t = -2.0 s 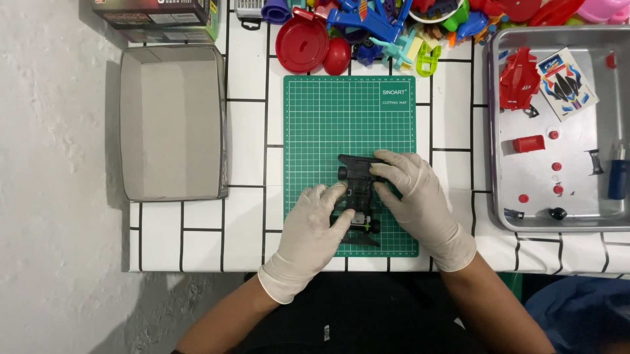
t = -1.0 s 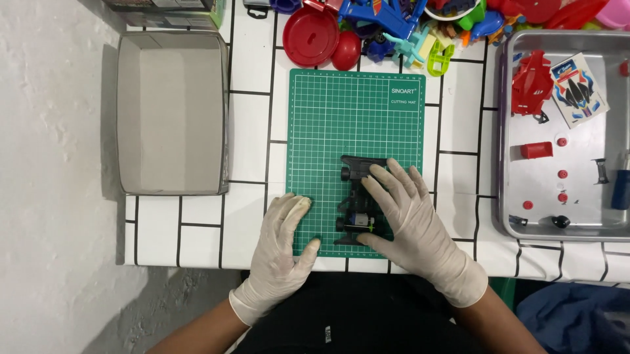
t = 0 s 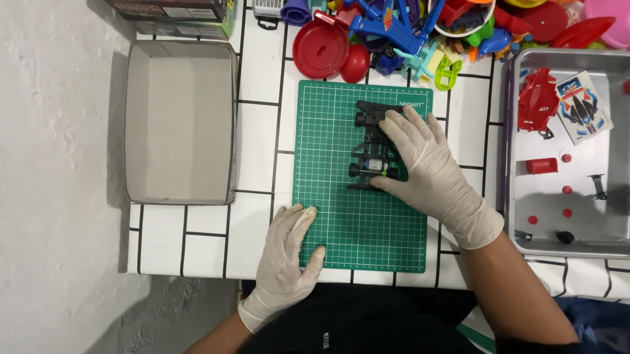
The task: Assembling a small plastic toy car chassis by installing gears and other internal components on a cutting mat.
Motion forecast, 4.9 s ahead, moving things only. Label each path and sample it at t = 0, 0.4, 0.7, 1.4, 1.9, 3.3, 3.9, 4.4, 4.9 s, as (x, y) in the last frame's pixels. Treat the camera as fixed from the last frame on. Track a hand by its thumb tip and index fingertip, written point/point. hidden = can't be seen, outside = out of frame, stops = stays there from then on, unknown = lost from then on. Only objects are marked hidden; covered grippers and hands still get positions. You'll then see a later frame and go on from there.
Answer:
black toy car chassis: (375, 146) (378, 131) (376, 141) (369, 204) (366, 222) (367, 215) stops
left hand: (323, 248)/(311, 214) (324, 248)/(312, 214) (324, 248)/(312, 215) (323, 249)/(313, 217) (323, 251)/(314, 218) (352, 206)/(353, 176) (353, 205)/(356, 174) (353, 204)/(355, 173) (352, 189)/(356, 171)
right hand: (374, 183)/(383, 123) (375, 166)/(383, 103) (373, 177)/(380, 112) (366, 240)/(368, 178) (364, 255)/(366, 196) (390, 196)/(393, 180) stops

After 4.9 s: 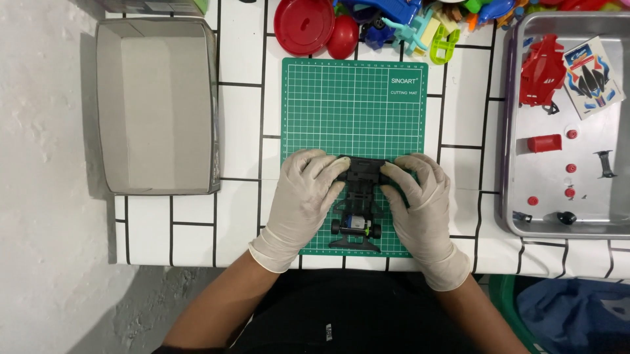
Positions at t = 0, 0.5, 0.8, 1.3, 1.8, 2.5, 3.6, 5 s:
right hand: (384, 181)/(384, 164) (382, 181)/(385, 164) (385, 181)/(386, 164) (385, 181)/(387, 164) (385, 181)/(387, 163) (393, 185)/(394, 165) (384, 218)/(383, 168) (381, 209)/(380, 169)

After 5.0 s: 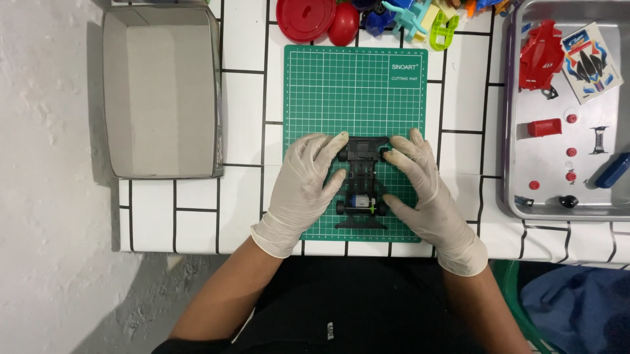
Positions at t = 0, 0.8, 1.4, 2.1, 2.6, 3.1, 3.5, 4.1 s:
small red round roller: (571, 151) (571, 151) (571, 151) (571, 151) (572, 148) (533, 149) (409, 144) (389, 138)
left hand: (343, 167)/(347, 132) (342, 163)/(347, 142) (318, 170)/(304, 201) (333, 178)/(309, 132) (342, 171)/(337, 138) (340, 167)/(341, 143) (360, 178)/(358, 138) (358, 176)/(361, 138)
right hand: (381, 195)/(380, 152) (430, 182)/(422, 164) (435, 189)/(442, 218) (604, 183)/(599, 168) (576, 156)/(575, 151) (526, 153)/(544, 138) (403, 156)/(405, 137) (388, 144)/(387, 130)

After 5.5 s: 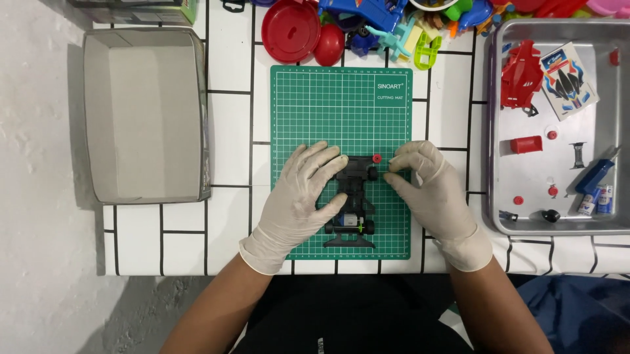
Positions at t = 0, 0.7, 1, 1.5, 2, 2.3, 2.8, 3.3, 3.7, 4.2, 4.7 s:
tiny metal screw: hidden hidden hidden hidden hidden (559, 184) (413, 156) (389, 158) (382, 167) (384, 173) (388, 166)
left hand: (348, 195)/(349, 157) (345, 194)/(343, 160) (345, 195)/(344, 162) (344, 194)/(342, 159) (341, 197)/(338, 163) (340, 197)/(338, 165) (376, 187)/(377, 162) (390, 170)/(390, 159) (382, 174)/(383, 161) (379, 171)/(390, 160) (388, 176)/(394, 159)
right hand: (386, 177)/(388, 165) (573, 200)/(580, 191) (587, 208)/(582, 195) (571, 201)/(570, 191) (577, 200)/(575, 195) (558, 187)/(567, 179) (415, 159)/(414, 154) (390, 159)/(388, 156) (379, 171)/(384, 161) (379, 173)/(382, 165) (387, 165)/(391, 163)

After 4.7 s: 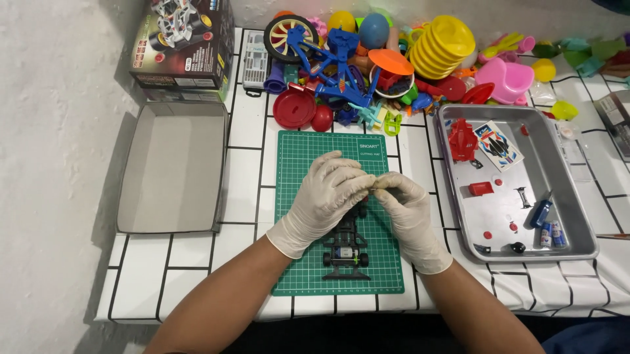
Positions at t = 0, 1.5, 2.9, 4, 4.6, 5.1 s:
tiny metal screw: (373, 188) (373, 182) (371, 184) (359, 193) (361, 194) hidden
left hand: (374, 191)/(377, 179) (373, 182)/(371, 178) (367, 183)/(372, 164) (357, 240)/(360, 177) stops
right hand: (373, 190)/(376, 190) (370, 185)/(375, 184) (371, 185)/(376, 184) (366, 200)/(366, 198) stops

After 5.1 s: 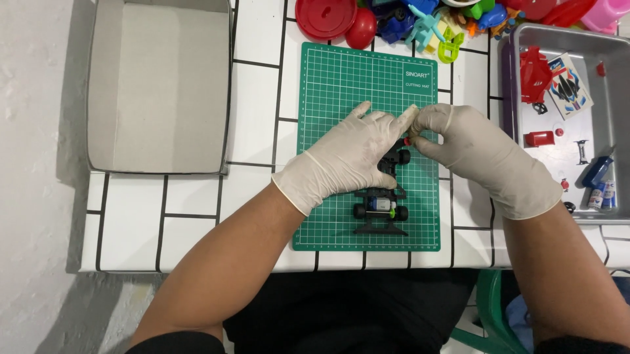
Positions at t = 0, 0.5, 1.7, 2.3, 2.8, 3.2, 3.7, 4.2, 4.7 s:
black toy car chassis: (381, 188) (381, 188) (383, 187) (385, 188) (385, 188) (386, 189) (385, 189) (386, 188) (376, 176)
left hand: (397, 191)/(416, 106) (397, 191)/(416, 105) (396, 190)/(418, 102) (395, 191)/(418, 101) (394, 191)/(416, 98) (395, 191)/(417, 98) (393, 191)/(418, 100) (394, 190)/(417, 100) (384, 180)/(407, 89)
right hand: (416, 142)/(412, 139) (414, 144)/(409, 135) (410, 141)/(419, 139) (408, 139)/(414, 137) (413, 150)/(408, 134) (413, 145)/(409, 137) (410, 141)/(406, 134) (418, 142)/(413, 132) (415, 155)/(411, 150)

